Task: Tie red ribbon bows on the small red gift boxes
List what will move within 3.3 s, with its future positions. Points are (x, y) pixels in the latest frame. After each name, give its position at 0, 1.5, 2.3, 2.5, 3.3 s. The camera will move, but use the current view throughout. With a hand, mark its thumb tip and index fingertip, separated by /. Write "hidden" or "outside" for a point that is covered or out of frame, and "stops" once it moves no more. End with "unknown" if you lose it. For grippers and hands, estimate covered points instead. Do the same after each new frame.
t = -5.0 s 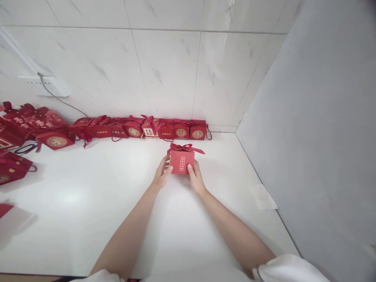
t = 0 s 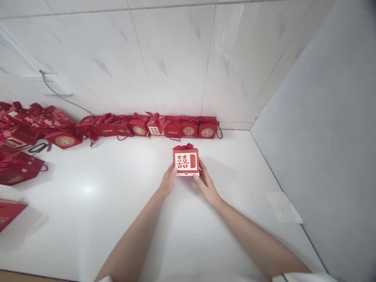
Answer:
red gift box with double-happiness panel and ribbon: (186, 161) (188, 159) (184, 159) (188, 162) (183, 170)
left hand: (176, 166)/(182, 162) (175, 165)/(178, 155) (170, 164)/(183, 160) (172, 164)/(192, 169) (169, 175)/(173, 161)
right hand: (196, 175)/(199, 158) (199, 173)/(200, 158) (195, 183)/(201, 161) (198, 179)/(205, 160) (213, 169)/(206, 159)

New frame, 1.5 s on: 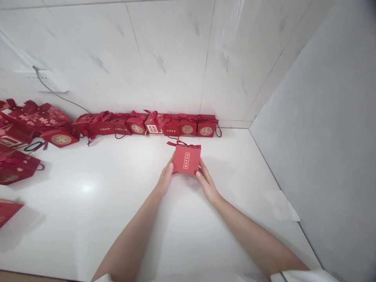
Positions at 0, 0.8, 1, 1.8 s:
red gift box with double-happiness panel and ribbon: (186, 158) (182, 158) (186, 161) (182, 170)
left hand: (173, 164)/(177, 154) (169, 163)/(182, 159) (171, 163)/(191, 168) (167, 174)/(172, 160)
right hand: (198, 172)/(199, 157) (193, 183)/(200, 160) (196, 179)/(203, 159) (212, 168)/(204, 159)

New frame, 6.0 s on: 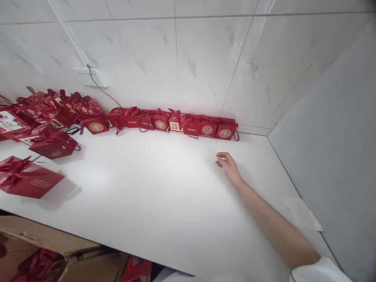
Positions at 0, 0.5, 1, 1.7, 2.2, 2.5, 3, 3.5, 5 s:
red gift box with ribbon bow: (32, 181) hidden hidden (216, 187) (222, 193) (219, 193) (214, 185) (215, 184) (209, 182)
right hand: (217, 157)/(217, 156) (217, 161)/(217, 158) (215, 160)/(215, 158) (229, 168)/(220, 165) (235, 178)/(224, 180) (235, 184)/(224, 189) (231, 189)/(231, 189) (223, 171)/(224, 176) (237, 194)/(235, 202)

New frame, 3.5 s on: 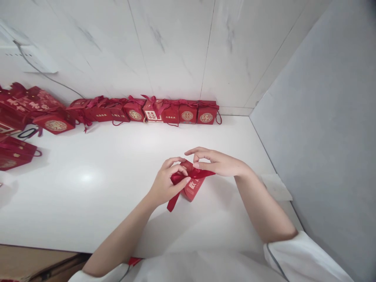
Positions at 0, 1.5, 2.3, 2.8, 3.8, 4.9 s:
red gift box with ribbon bow: (189, 179) (183, 177) (185, 178) (186, 180) (185, 176) (180, 171)
left hand: (187, 178)/(187, 178) (179, 167)/(171, 174) (185, 175)/(185, 175) (187, 178)/(183, 180) (184, 172)/(183, 174) (168, 161)/(164, 168)
right hand: (195, 165)/(198, 170) (212, 185)/(210, 195) (194, 180)/(191, 179) (187, 160)/(188, 164) (190, 199)/(198, 209) (191, 162)/(196, 168)

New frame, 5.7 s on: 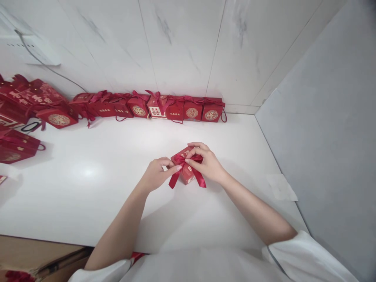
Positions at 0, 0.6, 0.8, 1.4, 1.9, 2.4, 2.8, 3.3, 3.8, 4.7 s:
red gift box with ribbon bow: (186, 165) (189, 162) (191, 162) (191, 162) (192, 162) (187, 158) (182, 156) (180, 157) (180, 155) (178, 165)
left hand: (180, 166)/(175, 174) (177, 166)/(173, 173) (170, 158)/(171, 160) (174, 159)/(176, 157) (180, 165)/(185, 153) (186, 166)/(186, 151) (182, 160)/(176, 145) (180, 161)/(174, 146) (179, 159)/(175, 146) (178, 159)/(177, 156)
right hand: (188, 161)/(187, 160) (189, 158)/(189, 157) (197, 153)/(194, 149) (203, 167)/(198, 156) (199, 172)/(197, 156) (192, 166)/(191, 149) (185, 163)/(186, 150) (188, 159)/(188, 149) (187, 161)/(189, 148) (187, 171)/(185, 156)

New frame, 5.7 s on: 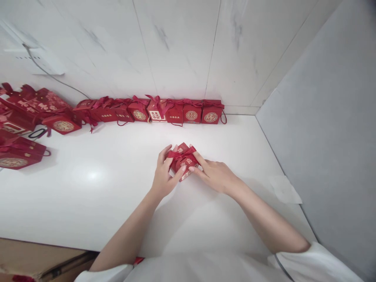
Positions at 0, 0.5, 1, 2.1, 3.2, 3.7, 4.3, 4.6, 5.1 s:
left hand: (182, 166)/(178, 148) (182, 166)/(175, 148) (180, 165)/(175, 154) (179, 165)/(172, 150) (182, 166)/(166, 147) (178, 165)/(167, 146) (180, 166)/(169, 146) (180, 167)/(168, 146) (180, 165)/(172, 147)
right hand: (191, 167)/(192, 152) (188, 168)/(187, 156) (187, 168)/(186, 153) (185, 166)/(188, 145) (186, 167)/(190, 142) (186, 167)/(187, 143) (188, 166)/(190, 139) stops

